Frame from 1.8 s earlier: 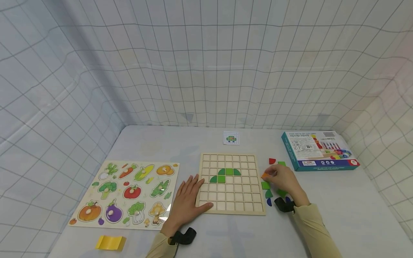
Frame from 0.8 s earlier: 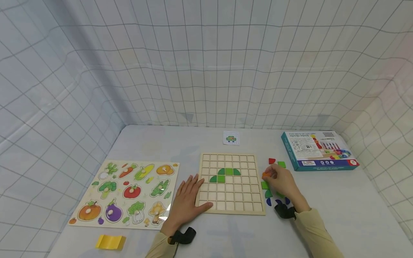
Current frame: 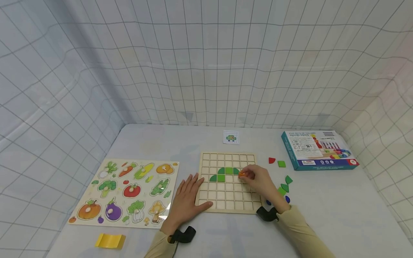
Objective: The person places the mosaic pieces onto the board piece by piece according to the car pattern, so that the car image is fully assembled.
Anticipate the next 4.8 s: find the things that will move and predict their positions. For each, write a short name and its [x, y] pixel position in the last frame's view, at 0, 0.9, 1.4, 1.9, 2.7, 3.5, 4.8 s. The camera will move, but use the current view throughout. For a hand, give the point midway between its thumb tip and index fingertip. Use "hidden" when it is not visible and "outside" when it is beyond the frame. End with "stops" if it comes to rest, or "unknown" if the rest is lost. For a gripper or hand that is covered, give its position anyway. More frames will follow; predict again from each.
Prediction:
orange square mosaic piece: [242, 175] [229, 178] stops
right hand: [234, 176] [223, 178] [223, 177] [223, 178] [233, 177] [262, 161] [263, 166]

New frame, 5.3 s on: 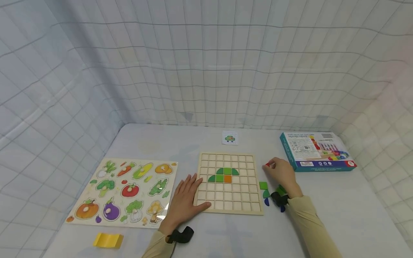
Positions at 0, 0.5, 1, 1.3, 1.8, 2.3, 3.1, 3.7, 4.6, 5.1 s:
red quarter-circle mosaic piece: [267, 165] [267, 165] [268, 168] [269, 170] [248, 172] [237, 177] stops
right hand: [260, 166] [259, 167] [260, 170] [260, 171] [239, 174] [229, 177] [229, 179] [229, 180] [257, 179] [277, 189]

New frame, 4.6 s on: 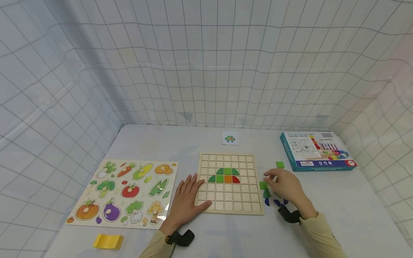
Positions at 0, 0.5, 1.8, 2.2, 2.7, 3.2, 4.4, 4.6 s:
green quarter-circle mosaic piece: [283, 188] [283, 188] [285, 189] [283, 189] [284, 189] [284, 189] [267, 180] [259, 178]
right hand: [258, 179] [277, 189] [280, 191] [279, 190] [279, 191] [279, 192] [260, 182] [251, 180]

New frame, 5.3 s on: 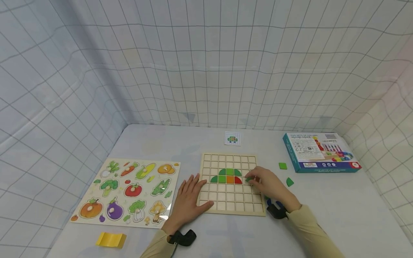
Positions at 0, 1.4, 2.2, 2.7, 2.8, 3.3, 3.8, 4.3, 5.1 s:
right hand: [240, 180] [240, 181] [242, 182] [267, 179] [272, 179] [284, 184] [283, 184] [283, 185] [276, 184]

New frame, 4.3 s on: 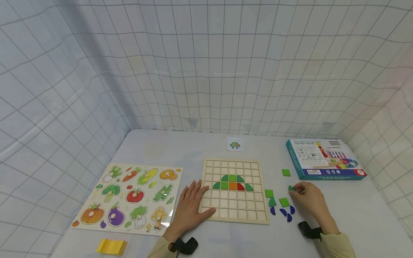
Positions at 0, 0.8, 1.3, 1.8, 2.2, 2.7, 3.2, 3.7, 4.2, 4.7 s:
green quarter-circle mosaic piece: [291, 188] [286, 188] [264, 190] [239, 194] [227, 193] [218, 192] stops
right hand: [286, 191] [279, 190] [257, 192] [233, 196] [222, 195] [213, 192] [209, 191] stops

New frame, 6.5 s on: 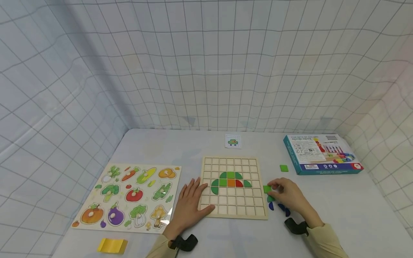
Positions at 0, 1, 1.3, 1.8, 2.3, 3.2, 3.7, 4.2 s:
light green square mosaic piece: [267, 189] [270, 188] [270, 189] [259, 184] [234, 189] [222, 190] stops
right hand: [261, 189] [264, 189] [264, 190] [252, 185] [229, 190] [217, 190] stops

